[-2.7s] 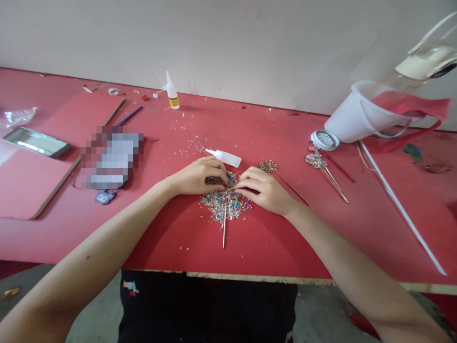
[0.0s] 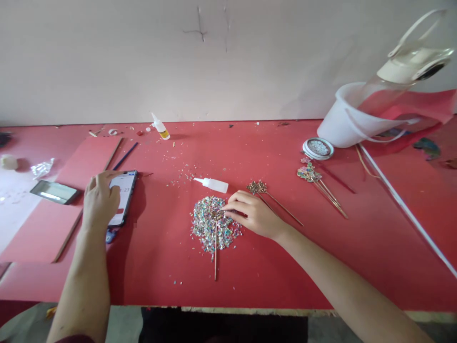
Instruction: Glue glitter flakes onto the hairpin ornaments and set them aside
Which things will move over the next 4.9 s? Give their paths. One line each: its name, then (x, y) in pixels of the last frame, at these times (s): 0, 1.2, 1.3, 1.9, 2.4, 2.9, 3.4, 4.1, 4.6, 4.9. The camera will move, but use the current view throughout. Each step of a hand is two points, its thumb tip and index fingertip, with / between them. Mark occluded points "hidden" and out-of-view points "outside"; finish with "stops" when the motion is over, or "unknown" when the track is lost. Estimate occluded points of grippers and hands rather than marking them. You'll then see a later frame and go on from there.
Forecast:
left hand: (115, 186)/(119, 174) (111, 194)/(118, 180) (110, 194)/(117, 179) (178, 201)/(182, 198) (210, 199)/(215, 200) (207, 205)/(212, 205) (211, 223)/(216, 215) (212, 223)/(215, 218) (209, 219)/(213, 213) (209, 219)/(213, 211)

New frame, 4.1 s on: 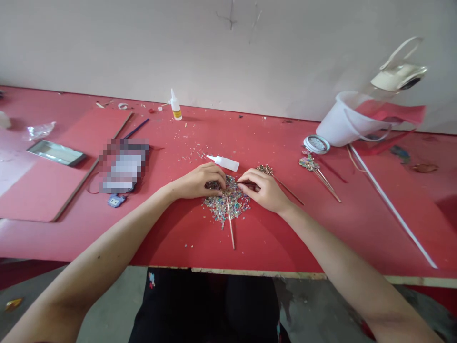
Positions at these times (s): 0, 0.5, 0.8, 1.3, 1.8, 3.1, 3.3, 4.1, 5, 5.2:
gold hairpin with ornate head: (229, 213) (224, 210) (226, 207) (230, 205) (230, 201) (215, 203) (218, 195) (214, 197) stops
short dark picker pencil: (240, 183) (239, 182) (237, 181) (236, 182) (237, 180) (239, 179) (235, 181) (229, 183) (232, 184) (230, 188)
left hand: (225, 194)/(227, 191) (223, 189)/(226, 185) (224, 188)/(226, 183) (224, 189)/(225, 182) (224, 187)/(227, 181) (212, 183)/(215, 180) (210, 176)/(212, 174) stops
right hand: (240, 185)/(239, 185) (241, 185)/(239, 185) (239, 185)/(237, 185) (236, 185)/(235, 182) (233, 186)/(233, 179) (241, 184)/(231, 179) (238, 185)/(231, 182) (231, 186)/(226, 185) (234, 186)/(229, 184) (233, 192)/(228, 190)

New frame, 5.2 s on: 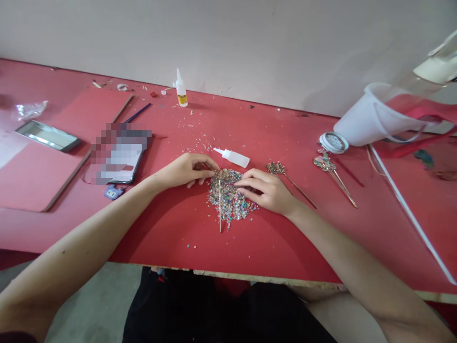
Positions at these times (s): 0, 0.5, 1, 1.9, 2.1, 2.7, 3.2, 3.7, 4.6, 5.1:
short dark picker pencil: (238, 187) (234, 196) (236, 192) (241, 187) (241, 188) (242, 185) (241, 189) (244, 195) (238, 210) (240, 188)
right hand: (241, 191)/(235, 189) (240, 198)/(233, 195) (241, 194)/(235, 192) (244, 191)/(240, 189) (244, 192)/(240, 191) (245, 189)/(241, 188) (245, 192)/(241, 191) (246, 198)/(242, 197) (242, 214)/(236, 213) (242, 191)/(239, 190)

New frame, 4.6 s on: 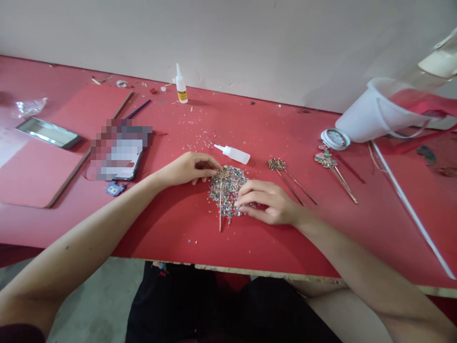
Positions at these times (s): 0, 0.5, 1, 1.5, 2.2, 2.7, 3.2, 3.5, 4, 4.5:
short dark picker pencil: (239, 206) (241, 183) (241, 188) (253, 159) (244, 172) (242, 183) (239, 189) (238, 209) (240, 194) (239, 209)
right hand: (242, 210)/(236, 208) (243, 187)/(240, 186) (242, 190)/(239, 190) (253, 163)/(252, 164) (247, 173)/(244, 176) (245, 186)/(242, 187) (241, 191)/(239, 191) (239, 211)/(234, 211) (242, 196)/(238, 196) (241, 212)/(237, 212)

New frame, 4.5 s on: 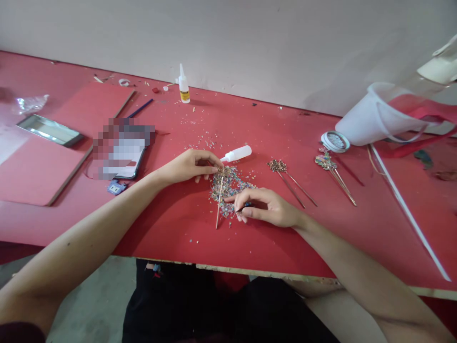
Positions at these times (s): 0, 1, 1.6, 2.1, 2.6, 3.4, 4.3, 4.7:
short dark picker pencil: (241, 210) (244, 204) (245, 213) (239, 208) (235, 206) (242, 191) (240, 207) (233, 209)
right hand: (243, 213)/(239, 212) (246, 208)/(243, 207) (246, 215)/(242, 214) (242, 211)/(240, 212) (237, 210)/(234, 210) (244, 195)/(242, 195) (241, 211)/(238, 211) (235, 213)/(231, 213)

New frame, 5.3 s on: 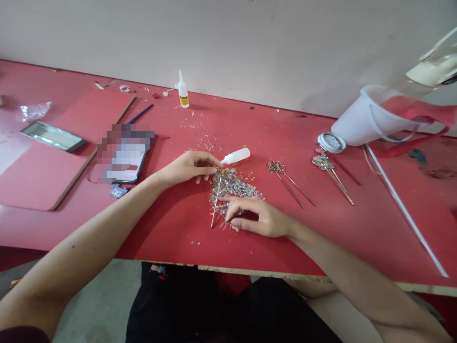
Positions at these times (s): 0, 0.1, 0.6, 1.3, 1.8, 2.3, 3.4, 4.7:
gold hairpin with ornate head: (216, 193) (217, 194) (217, 194) (218, 190) (221, 183) (221, 184) (219, 188) (219, 189)
short dark picker pencil: (228, 222) (235, 206) (232, 207) (234, 197) (231, 199) (233, 197) (228, 206) (245, 186)
left hand: (217, 171)/(222, 169) (217, 171)/(222, 169) (218, 171)/(222, 169) (218, 169)/(221, 167) (219, 164)/(220, 160) (217, 165)/(219, 161) (218, 167)/(221, 164) (218, 167)/(221, 165)
right hand: (233, 225)/(228, 226) (235, 210)/(232, 210) (233, 211)/(231, 211) (233, 200)/(233, 199) (232, 202)/(230, 202) (232, 201)/(230, 199) (231, 210)/(228, 209) (246, 192)/(243, 189)

